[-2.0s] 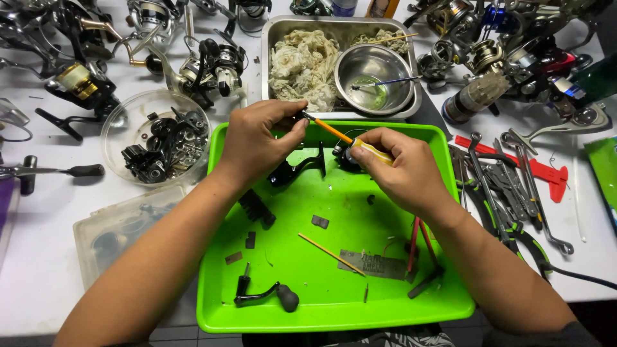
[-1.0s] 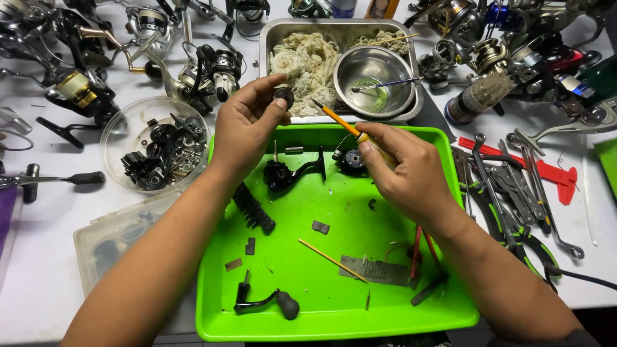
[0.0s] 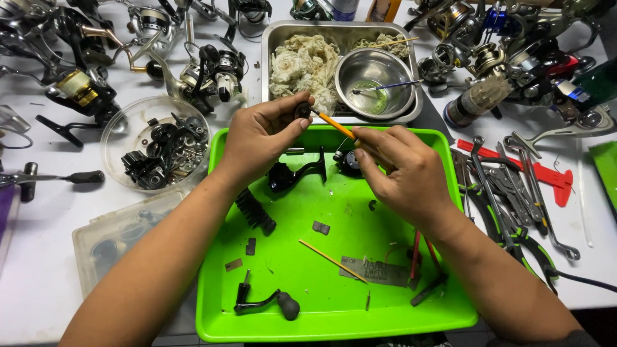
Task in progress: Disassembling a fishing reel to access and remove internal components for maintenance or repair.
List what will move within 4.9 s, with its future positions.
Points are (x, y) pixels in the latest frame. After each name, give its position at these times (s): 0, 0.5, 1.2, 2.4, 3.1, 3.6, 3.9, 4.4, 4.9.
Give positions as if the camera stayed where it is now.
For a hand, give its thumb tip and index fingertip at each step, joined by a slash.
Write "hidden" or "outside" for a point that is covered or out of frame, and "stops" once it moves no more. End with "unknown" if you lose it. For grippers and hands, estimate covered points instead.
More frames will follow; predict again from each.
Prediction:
yellow-handled screwdriver: (355, 138) (348, 135) (355, 148) (370, 151) (365, 152) (366, 152) (363, 155) (379, 155) (365, 249)
small round black reel part: (303, 111) (305, 115) (304, 119) (308, 133) (308, 135) (312, 128) (310, 127) (314, 122) (311, 120)
left hand: (307, 124)/(305, 93) (308, 125)/(310, 96) (305, 127)/(313, 102) (303, 118)/(320, 125) (307, 128)/(320, 122) (311, 132)/(321, 112) (317, 135)/(324, 111) (312, 130)/(322, 108) (309, 136)/(316, 97)
right hand: (358, 149)/(353, 133) (365, 151)/(350, 135) (355, 156)/(348, 136) (377, 161)/(373, 149) (377, 161)/(366, 149) (381, 160)/(368, 152) (375, 162)/(363, 153) (383, 169)/(383, 152) (373, 260)/(363, 245)

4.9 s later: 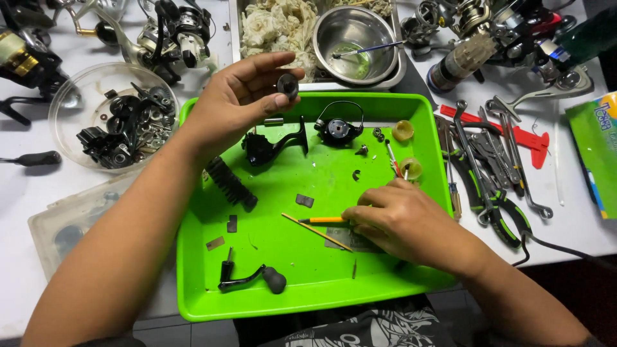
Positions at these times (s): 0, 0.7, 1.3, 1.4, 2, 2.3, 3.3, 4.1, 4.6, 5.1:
small round black reel part: (287, 85) (296, 105) (321, 144) (335, 144) (339, 160) (335, 107) (330, 110) (328, 110) (330, 113) (328, 116)
left hand: (285, 103)/(291, 59) (296, 122)/(308, 81) (320, 160)/(334, 78) (316, 149)/(329, 79) (308, 132)/(317, 112) (326, 114)/(346, 82) (325, 127)/(331, 103) (331, 122)/(335, 91) (331, 132)/(335, 104) (329, 130)/(330, 108)
right hand: (358, 230)/(347, 217) (360, 117)/(349, 71) (319, 153)/(317, 131) (334, 153)/(334, 129) (338, 175)/(339, 148) (329, 120)/(336, 93) (332, 115)/(334, 109) (334, 115)/(339, 110) (336, 115)/(341, 113) (332, 119)/(338, 115)

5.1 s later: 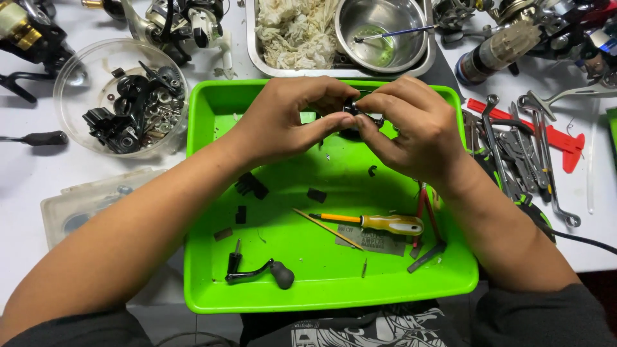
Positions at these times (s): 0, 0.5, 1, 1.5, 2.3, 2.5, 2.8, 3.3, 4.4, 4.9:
small round black reel part: (351, 107) (354, 106) (354, 111) (351, 96) (334, 89) (341, 103) (350, 112) (349, 110) (349, 160) (347, 180)
left hand: (351, 123)/(354, 99) (352, 120)/(359, 91) (352, 127)/(360, 93) (345, 119)/(351, 81) (331, 111)/(334, 73) (337, 123)/(343, 91) (349, 121)/(357, 101) (345, 123)/(351, 96) (281, 43)/(297, 42) (283, 43)/(284, 41)
right hand: (355, 112)/(363, 106) (361, 107)/(360, 106) (361, 109)/(360, 107) (355, 105)/(355, 95) (344, 94)/(337, 88) (347, 108)/(347, 102) (357, 108)/(354, 108) (356, 109)/(357, 101) (351, 165)/(370, 156) (350, 171)/(378, 162)

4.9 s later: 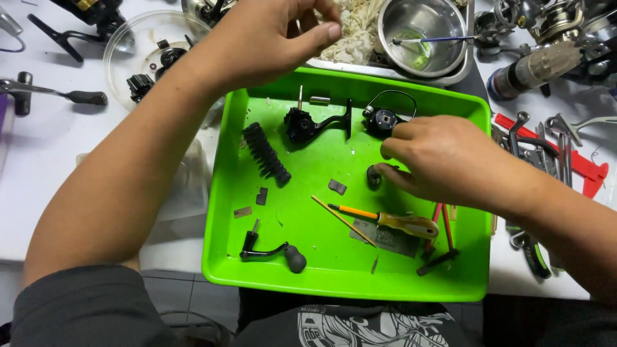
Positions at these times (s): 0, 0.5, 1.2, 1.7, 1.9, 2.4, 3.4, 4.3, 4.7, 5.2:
small round black reel part: (374, 176) (388, 181) stops
black reel body with foot and shaft: (309, 126) (307, 127) (320, 110) (377, 95) (369, 94) (351, 35) (346, 28) (351, 29) (369, 74) (367, 85)
black reel rotor with bail wire: (385, 120) (385, 120) (385, 120) (385, 120) (385, 120) (385, 120) (385, 120) (428, 72) (465, 43) (417, 59)
left hand: (336, 33)/(335, 31) (304, 4)/(281, 17) outside (370, 124)/(385, 93) (369, 120)/(381, 88) (349, 54)/(349, 23) (348, 47)/(345, 14) (353, 52)/(349, 9) (372, 94)/(366, 53) (377, 107)/(370, 50)
right hand: (376, 168)/(405, 164) (353, 125)/(347, 102) (349, 102)/(360, 101) (422, 97)/(418, 100) (413, 110)/(416, 95) (379, 184)/(367, 171) (419, 122)/(402, 98) (432, 96)/(439, 68) (495, 34)/(480, 29) (434, 56)/(437, 63)

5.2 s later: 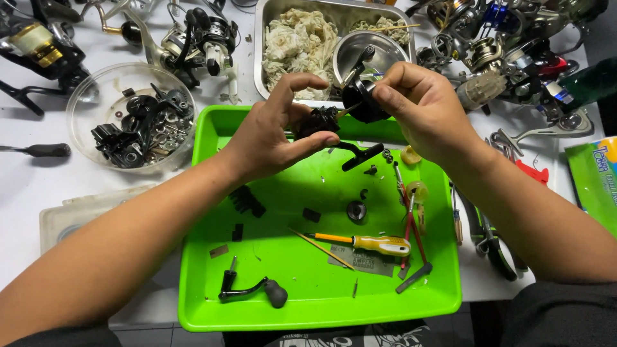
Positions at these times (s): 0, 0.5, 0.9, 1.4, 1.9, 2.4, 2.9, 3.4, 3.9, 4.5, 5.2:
black reel body with foot and shaft: (321, 124) (317, 123) (314, 120) (308, 117) (308, 118) (307, 125) (308, 121) (310, 124) (312, 123) (310, 120) (312, 125)
black reel rotor with bail wire: (364, 96) (347, 107) (348, 113) (347, 113) (343, 113) (344, 121) (341, 112) (340, 123) (338, 113) (337, 113) (333, 121)
left hand: (334, 141)/(322, 92) (333, 144)/(320, 88) (326, 140)/(330, 93) (324, 137)/(327, 101) (324, 137)/(326, 100) (328, 144)/(331, 107) (329, 138)/(328, 104) (327, 142)/(331, 115) (328, 143)/(329, 108) (327, 136)/(322, 106) (327, 140)/(321, 100)
right hand: (378, 94)/(382, 98) (352, 125)/(361, 91) (348, 130)/(349, 93) (344, 129)/(350, 102) (348, 131)/(355, 105) (353, 138)/(347, 108) (349, 138)/(364, 92) (347, 135)/(340, 104) (340, 139)/(363, 92) (340, 137)/(351, 69) (353, 133)/(336, 110)

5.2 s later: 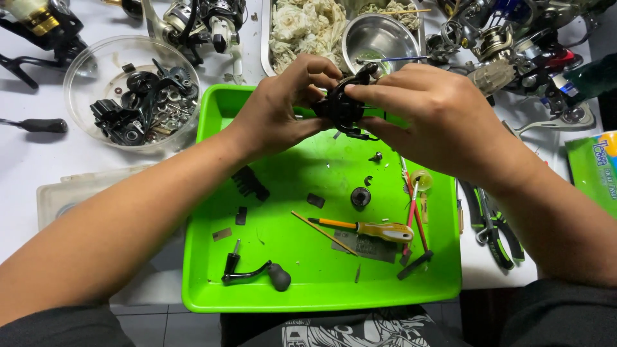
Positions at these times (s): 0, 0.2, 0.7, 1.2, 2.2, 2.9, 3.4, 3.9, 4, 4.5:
black reel body with foot and shaft: (323, 107) (321, 106) (312, 75) (299, 59) (309, 63) (313, 69) (317, 82) (291, 86) (291, 85) (288, 93)
black reel rotor with bail wire: (347, 103) (345, 101) (311, 56) (277, 49) hidden (305, 52) (316, 59) (280, 59) (279, 59) (276, 72)
left hand: (337, 124)/(334, 81) (335, 125)/(346, 70) (317, 85)/(318, 38) (279, 51)/(276, 51) (293, 55)/(288, 62) (315, 63)/(304, 60) (321, 82)/(321, 56) (291, 85)/(283, 50) (289, 83)/(281, 48) (289, 96)/(281, 60)
right hand: (365, 117)/(350, 91) (358, 114)/(347, 85) (367, 61)/(374, 38) (374, 137)/(361, 125) (395, 148)/(379, 133) (394, 109)/(398, 102) (396, 119)/(400, 104) (398, 145)/(398, 134) (407, 141)/(408, 129) (418, 134)/(419, 117)

